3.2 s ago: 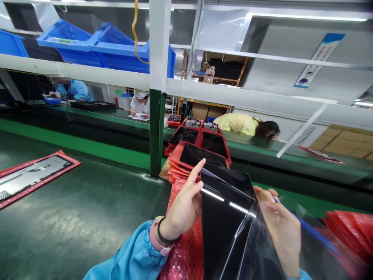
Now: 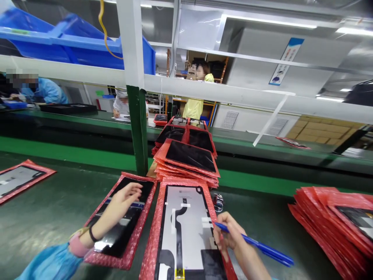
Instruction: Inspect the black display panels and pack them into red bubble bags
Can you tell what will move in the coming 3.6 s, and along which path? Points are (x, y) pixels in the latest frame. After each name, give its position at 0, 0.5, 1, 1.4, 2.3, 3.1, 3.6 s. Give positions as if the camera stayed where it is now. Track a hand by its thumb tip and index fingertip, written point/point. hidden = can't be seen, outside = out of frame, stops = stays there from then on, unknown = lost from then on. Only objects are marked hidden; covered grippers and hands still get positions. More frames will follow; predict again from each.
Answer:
black display panel: (186, 233) (186, 233) (186, 233) (190, 233) (212, 181) (201, 168) (187, 168)
blue pen: (256, 245) (232, 240) (238, 240) (239, 233) (272, 217) (268, 209) (262, 206)
left hand: (142, 194)/(142, 189) (163, 215)/(165, 199) (163, 213)/(163, 199) (180, 214)/(180, 204) (181, 174)/(178, 156) stops
right hand: (227, 220)/(217, 226) (201, 234)/(215, 250) (205, 228)/(217, 246) (212, 222)/(217, 238) (230, 192)/(225, 190) (229, 189)/(227, 190) (225, 185)/(224, 182)

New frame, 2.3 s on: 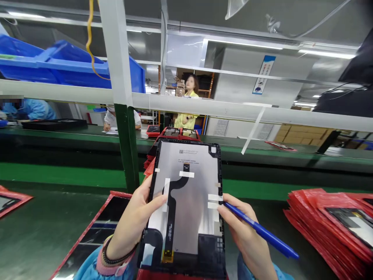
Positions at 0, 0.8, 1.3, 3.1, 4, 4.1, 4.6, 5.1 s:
black display panel: (185, 206) (179, 191) (167, 191) (185, 196) (192, 188) (175, 178) (147, 161) (151, 160)
blue pen: (261, 230) (258, 221) (252, 218) (258, 231) (265, 224) (260, 217) (216, 218) (242, 223)
left hand: (170, 191)/(167, 171) (171, 189)/(169, 170) (169, 189)/(168, 170) (199, 266)/(207, 263) (163, 176)/(162, 177) (152, 177)/(152, 177) (143, 195)/(145, 198) (137, 179)/(140, 182)
right hand: (219, 206)/(215, 203) (219, 203)/(218, 203) (216, 199)/(215, 195) (237, 220)/(220, 206) (251, 208)/(230, 205) (237, 198)/(229, 187) (199, 203)/(228, 178) (219, 213)/(217, 185)

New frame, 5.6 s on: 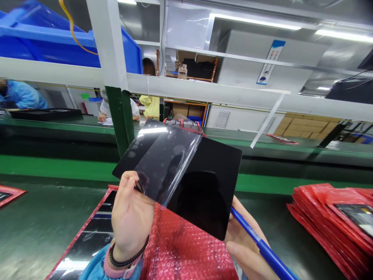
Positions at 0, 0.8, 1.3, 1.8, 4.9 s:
black display panel: (182, 175) (180, 196) (176, 204) (176, 215) (213, 223)
blue pen: (262, 245) (263, 253) (264, 263) (274, 256) (257, 206)
left hand: (134, 177)/(135, 178) (133, 172)/(136, 178) (135, 173)/(131, 177) (137, 177)/(135, 187) outside/(187, 194)
right hand: (233, 237)/(224, 188) (229, 226)/(219, 206) (228, 235)/(216, 220) (225, 224)/(215, 225) (235, 194)/(242, 195)

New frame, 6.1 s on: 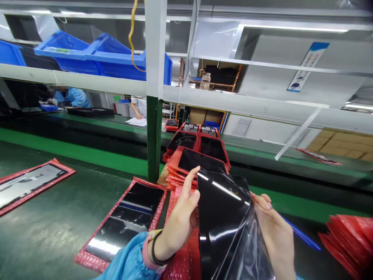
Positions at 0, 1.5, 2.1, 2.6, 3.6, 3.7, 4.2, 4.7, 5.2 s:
black display panel: (230, 229) (252, 241) (211, 239) (194, 255) (116, 227) (118, 223) (125, 224) (125, 219) (125, 219)
red bubble bag: (186, 253) (186, 253) (186, 253) (191, 258) (114, 235) (117, 230) (124, 230) (126, 237) (126, 237)
blue pen: hidden (313, 230) (261, 230) (231, 222) (246, 238) (245, 236) (257, 242) outside outside
left hand: (197, 187)/(195, 167) (214, 244)/(229, 207) (175, 215)/(170, 220) (174, 232)/(169, 227) (120, 211)/(121, 210) (122, 207)/(121, 207) (124, 209)/(123, 202) (174, 249)/(177, 233) (173, 245)/(176, 224)

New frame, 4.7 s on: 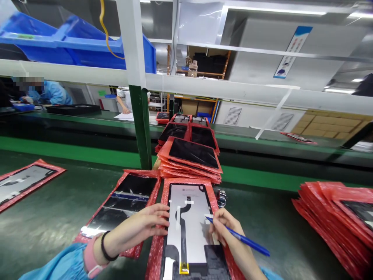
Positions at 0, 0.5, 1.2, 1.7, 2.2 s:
black display panel: (191, 231) (191, 231) (194, 223) (192, 184) (190, 175)
blue pen: (240, 237) (235, 240) (247, 230) (272, 215) (254, 202)
left hand: (167, 222)/(170, 210) (166, 220)/(169, 204) (188, 216)/(190, 197) (179, 168)/(175, 152) (178, 161)/(173, 148)
right hand: (217, 216)/(216, 225) (206, 233)/(221, 246) (221, 217)/(226, 232) (233, 185)/(223, 183) (218, 179)/(215, 182)

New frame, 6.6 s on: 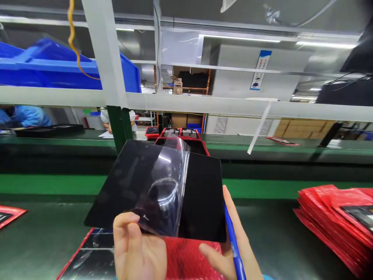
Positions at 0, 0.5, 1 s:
black display panel: (160, 193) (173, 195) (172, 194)
blue pen: (233, 245) (241, 245) hidden
left hand: (136, 217)/(136, 217) (125, 196)/(130, 195) (125, 195)/(129, 193)
right hand: (205, 237)/(221, 190) (216, 197)/(209, 180) unknown

